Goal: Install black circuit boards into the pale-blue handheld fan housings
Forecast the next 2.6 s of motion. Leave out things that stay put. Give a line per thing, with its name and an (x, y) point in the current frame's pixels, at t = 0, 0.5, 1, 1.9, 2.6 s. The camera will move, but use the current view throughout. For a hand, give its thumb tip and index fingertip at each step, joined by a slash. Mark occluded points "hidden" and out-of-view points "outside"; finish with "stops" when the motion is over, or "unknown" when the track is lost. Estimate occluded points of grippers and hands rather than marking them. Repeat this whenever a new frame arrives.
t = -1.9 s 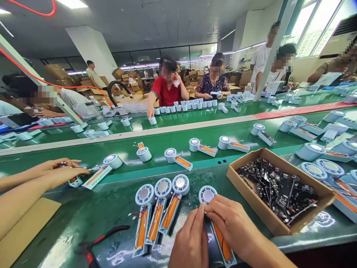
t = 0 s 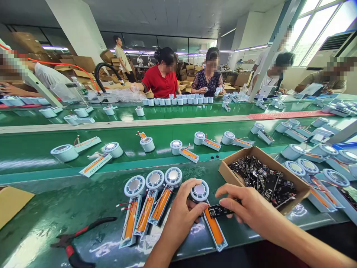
black circuit board: (223, 209) (221, 211) (215, 213) (213, 218) (219, 226)
left hand: (202, 204)/(202, 184) (200, 206)/(202, 181) (200, 203)/(198, 180) (205, 202)/(198, 177) (207, 208)/(208, 178)
right hand: (219, 199)/(217, 203) (231, 220)/(211, 207) (220, 223)/(212, 203) (223, 239)/(215, 226) (213, 219)/(211, 222)

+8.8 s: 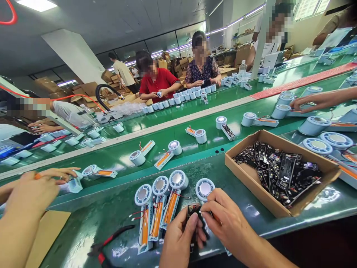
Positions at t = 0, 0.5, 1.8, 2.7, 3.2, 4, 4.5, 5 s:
left hand: (201, 213)/(203, 214) (200, 220)/(203, 212) (198, 214)/(199, 205) (202, 212)/(203, 218) (202, 212)/(206, 218) (203, 217)/(205, 217) (200, 220)/(200, 203) (200, 220)/(204, 204)
right hand: (206, 210)/(203, 217) (206, 214)/(204, 224) (214, 205)/(209, 210) (208, 213)/(203, 219) (209, 211)/(209, 220) (210, 212)/(208, 219) (207, 208)/(206, 216) (211, 222)/(203, 217)

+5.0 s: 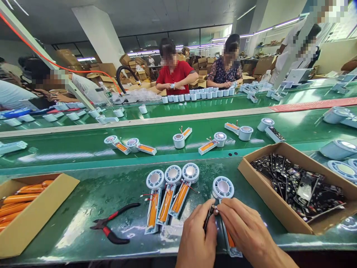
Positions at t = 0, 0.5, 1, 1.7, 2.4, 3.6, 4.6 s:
black circuit board: (209, 217) (215, 213) (218, 211) (217, 212) (210, 210) (214, 210) (243, 187)
left hand: (212, 215)/(216, 201) (213, 217)/(218, 199) (215, 219)/(224, 203) (214, 218)/(220, 200) (210, 212)/(213, 195) (208, 216)/(210, 193) (225, 203)/(225, 179)
right hand: (228, 219)/(218, 213) (238, 228)/(220, 214) (234, 225)/(218, 215) (223, 208)/(220, 216) (225, 206)/(215, 207) (220, 210)/(214, 214) (242, 187)/(234, 181)

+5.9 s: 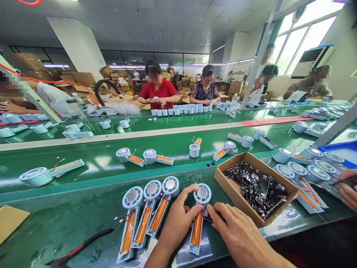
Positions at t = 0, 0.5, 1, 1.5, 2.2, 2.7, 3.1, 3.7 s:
pale-blue handheld fan housing: (199, 215) (203, 217) (203, 218) (208, 216) (209, 217) (209, 215) (208, 212) (208, 220)
black circuit board: (213, 215) (217, 221) (216, 213) (220, 218) (217, 224) (218, 226) (217, 223) (218, 235)
left hand: (201, 206)/(198, 189) (201, 209)/(202, 183) (202, 209)/(200, 186) (202, 209)/(197, 189) (203, 212)/(194, 190) (204, 210)/(194, 187) (206, 209)/(194, 186) (205, 217)/(195, 189)
right hand: (219, 227)/(207, 210) (217, 220)/(210, 208) (223, 222)/(207, 212) (217, 222)/(211, 210) (213, 222)/(211, 209) (229, 241)/(219, 223) (226, 237)/(216, 226) (213, 228)/(210, 229)

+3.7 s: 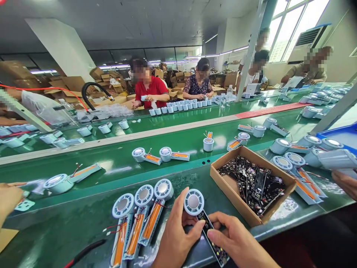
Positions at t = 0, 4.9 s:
pale-blue handheld fan housing: (203, 223) (199, 142)
black circuit board: (213, 238) (201, 147)
right hand: (207, 232)/(205, 232) (194, 143)/(196, 144)

